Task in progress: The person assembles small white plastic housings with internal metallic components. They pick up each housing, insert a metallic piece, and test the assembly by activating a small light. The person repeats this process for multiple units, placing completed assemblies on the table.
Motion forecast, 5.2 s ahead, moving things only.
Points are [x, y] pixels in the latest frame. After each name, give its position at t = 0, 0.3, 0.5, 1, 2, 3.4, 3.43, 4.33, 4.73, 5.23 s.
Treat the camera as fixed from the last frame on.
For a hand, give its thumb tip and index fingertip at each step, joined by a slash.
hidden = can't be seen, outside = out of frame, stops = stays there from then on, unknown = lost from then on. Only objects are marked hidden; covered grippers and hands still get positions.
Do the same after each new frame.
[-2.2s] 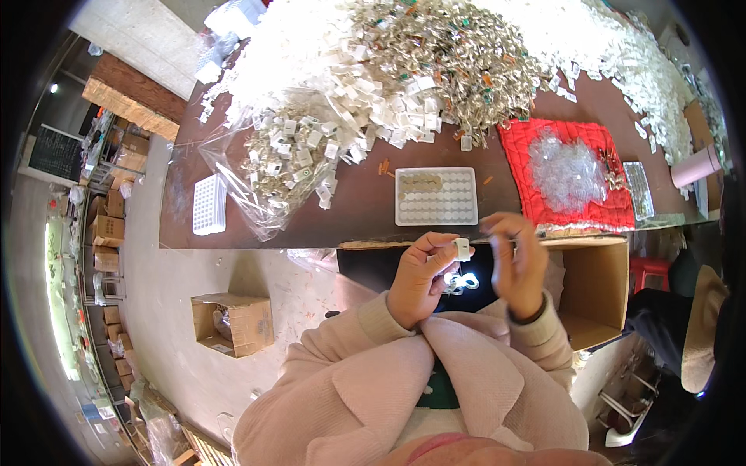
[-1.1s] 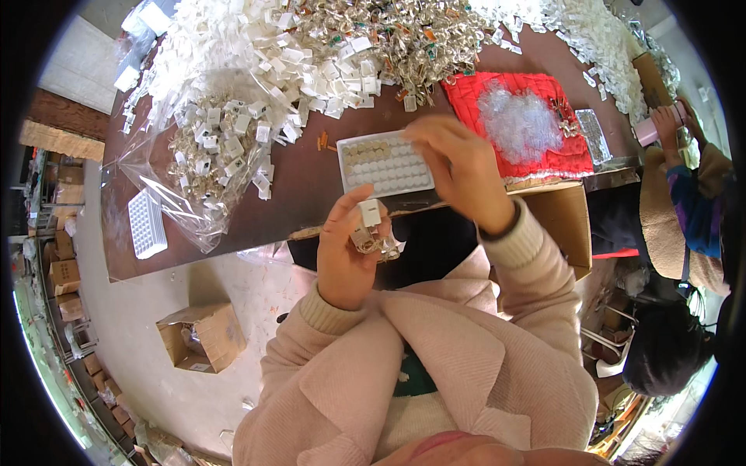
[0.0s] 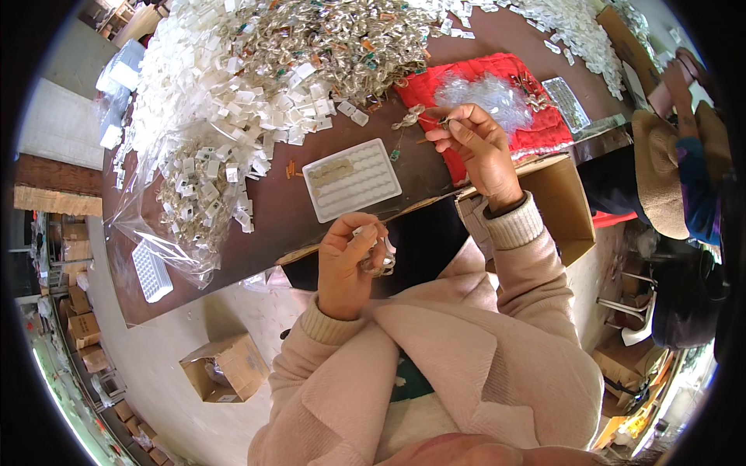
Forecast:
coiled LED wire with circuit board: [444, 123] [410, 205] [414, 232] [391, 223] [419, 200] [373, 241] [373, 241] [365, 247] [363, 246] [347, 239]
white hinged plastic housing: hidden hidden hidden hidden hidden [351, 232] [351, 233] [344, 235] [342, 233] [332, 217]
left hand: [369, 227]/[375, 221] [403, 227]/[398, 205] [404, 228]/[401, 212] [381, 225]/[381, 214] [277, 120]/[265, 122] [363, 252]/[345, 238] [362, 252]/[344, 240] [360, 256]/[336, 249] [352, 254]/[332, 247] [337, 239]/[325, 228]
right hand: [453, 121]/[447, 117] [428, 195]/[427, 183] [416, 227]/[416, 203] [401, 232]/[398, 216] [428, 209]/[428, 189] [388, 239]/[386, 233] [388, 239]/[385, 234] [373, 258]/[367, 238] [374, 250]/[369, 229] [362, 247]/[350, 227]

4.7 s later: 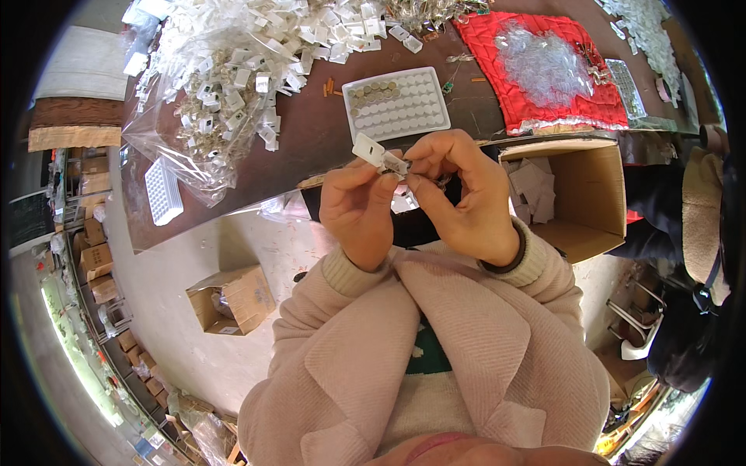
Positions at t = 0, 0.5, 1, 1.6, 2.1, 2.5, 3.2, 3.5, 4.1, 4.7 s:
coiled LED wire with circuit board: [402, 175] [384, 166] [379, 167] [373, 170] [382, 181] [362, 170] [368, 184] [368, 189] [383, 196] [394, 199]
white hinged plastic housing: [380, 156] [371, 138] [356, 127] [355, 126] [365, 131] [335, 132] [351, 134] [346, 135] [378, 158] [384, 161]
left hand: [388, 182]/[367, 170] [372, 164]/[360, 151] [346, 146]/[346, 132] [351, 151]/[348, 137] [358, 154]/[359, 142] [326, 150]/[329, 138] [341, 155]/[343, 145] [339, 156]/[341, 145] [356, 163]/[374, 148] [363, 160]/[387, 143]
right hand: [414, 182]/[413, 156] [399, 178]/[389, 152] [401, 100]/[394, 89] [379, 144]/[366, 129] [384, 151]/[364, 135] [378, 120]/[356, 100] [368, 143]/[358, 135] [369, 176]/[357, 151] [386, 168]/[378, 149] [403, 180]/[389, 157]

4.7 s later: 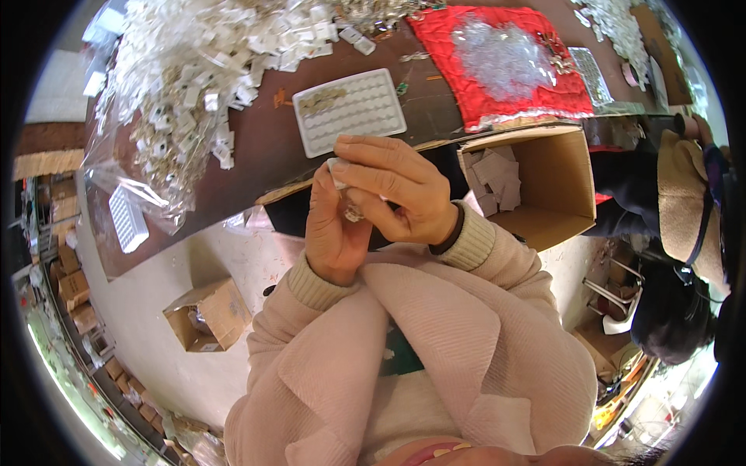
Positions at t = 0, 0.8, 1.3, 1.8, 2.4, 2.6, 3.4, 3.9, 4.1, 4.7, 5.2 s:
coiled LED wire with circuit board: [352, 210] [387, 193] [388, 194] [384, 200] [377, 209] [376, 209] [359, 211] [363, 204] [361, 206] hidden hidden
white hinged plastic housing: [338, 172] [380, 163] [383, 164] [374, 168] [371, 177] [374, 177] [353, 167] [340, 161] [334, 178] hidden hidden
coiled LED wire with green circuit board: [413, 61] [413, 61] [413, 61] [413, 61] [413, 61] [413, 61] [415, 65] [373, 141] [366, 148] [417, 132] [446, 119]
left hand: [318, 173]/[342, 152] [359, 162]/[373, 156] [365, 165]/[374, 153] [357, 175]/[354, 155] [355, 181]/[356, 162] [358, 180]/[359, 163] [351, 162]/[365, 157] [368, 152]/[362, 131] [362, 163]/[358, 145] [362, 61]/[353, 56] [368, 82]/[360, 80]
right hand: [359, 191]/[342, 170] [482, 101]/[482, 91] [486, 83]/[485, 77] [406, 154]/[398, 140] [383, 170]/[379, 159] [391, 169]/[385, 157] [419, 93]/[411, 83] [401, 133]/[397, 127] [383, 158]/[379, 141] [432, 145]/[431, 130] [452, 128]/[455, 117]

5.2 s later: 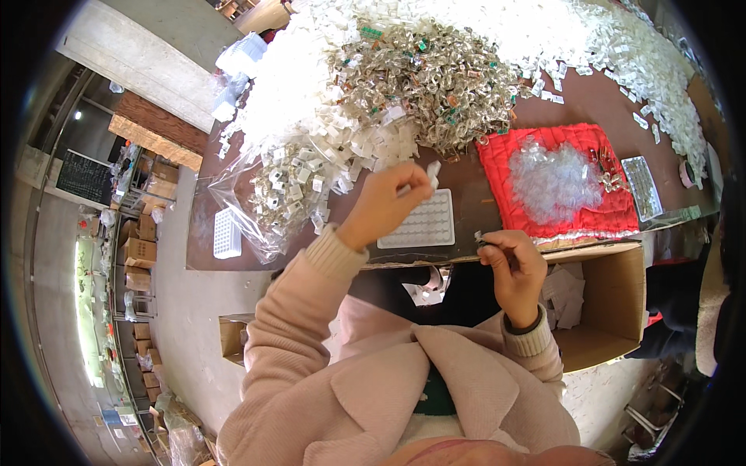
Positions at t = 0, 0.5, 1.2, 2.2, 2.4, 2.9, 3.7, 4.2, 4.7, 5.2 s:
coiled LED wire with green circuit board: [480, 239] [448, 267] [398, 279] [381, 277] [385, 271] [391, 277] [406, 283] [413, 288] [406, 285] [391, 292]
white hinged plastic housing: [432, 175] [436, 279] [378, 270] [367, 258] [373, 253] [381, 252] [369, 261] [371, 254] [366, 258] [367, 246]
left hand: [431, 199]/[426, 196] [414, 276]/[426, 266] [383, 288]/[391, 264] [376, 280]/[365, 268] [377, 274]/[372, 260] [379, 271]/[383, 256] [385, 281]/[367, 270] [378, 271]/[370, 261] [374, 275]/[362, 266] [367, 259]/[365, 252]
right hand: [487, 246]/[488, 238] [451, 266]/[451, 261] [406, 287]/[402, 276] [393, 291]/[383, 270] [401, 284]/[388, 266] [404, 283]/[391, 268] [393, 289]/[389, 267] [391, 282]/[393, 257] [395, 279]/[394, 254] [401, 265]/[392, 250]

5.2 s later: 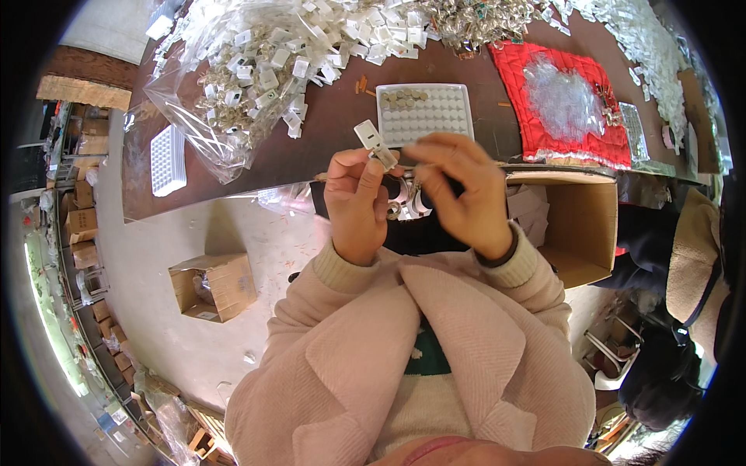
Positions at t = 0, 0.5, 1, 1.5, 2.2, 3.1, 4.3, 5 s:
coiled LED wire with green circuit board: [403, 204] [387, 192] [393, 185] [396, 200] [391, 188] [406, 206] [424, 212] [442, 206]
white hinged plastic housing: [375, 144] [377, 135] [383, 129] [399, 143] [383, 131] [398, 148] [421, 162] [440, 166]
left hand: [371, 163]/[367, 154] [366, 152]/[366, 142] [377, 154]/[373, 139] [384, 157]/[388, 148] [372, 142]/[374, 135] [380, 160]/[388, 154] [406, 158]/[413, 167] [427, 157]/[439, 154]
right hand: [422, 167]/[416, 148] [426, 98]/[425, 92] [405, 149]/[396, 135] [411, 154]/[400, 139] [416, 116]/[410, 106] [415, 155]/[410, 130] [437, 192]/[434, 162] [532, 117]/[534, 111]

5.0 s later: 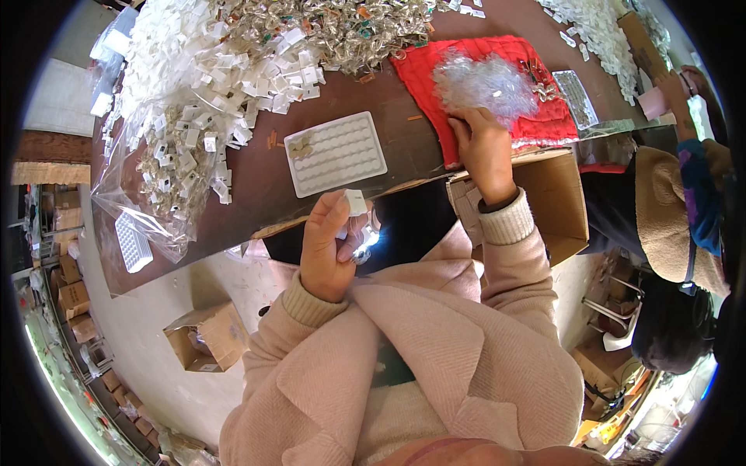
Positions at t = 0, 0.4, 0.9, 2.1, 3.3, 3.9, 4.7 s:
coiled LED wire with green circuit board: [364, 241] [359, 249] [376, 256] [376, 242] [358, 257] [331, 239] [329, 245]
white hinged plastic housing: [354, 203] [352, 209] [372, 207] [361, 190] [360, 215] [318, 206] [306, 216]
coiled LED wire with green circuit board: hidden hidden hidden hidden hidden [377, 72] [365, 97]
left hand: [338, 199]/[353, 190] [336, 208]/[350, 199] [353, 208]/[361, 195] [349, 183]/[363, 176] [351, 218]/[348, 200] [307, 195]/[323, 183] [318, 202]/[318, 203]
right hand: [453, 118]/[454, 112] [467, 113]/[467, 110] [390, 191]/[384, 187] [428, 139]/[431, 134] [376, 207]/[368, 201] [391, 93]/[375, 82] [386, 90]/[383, 79]

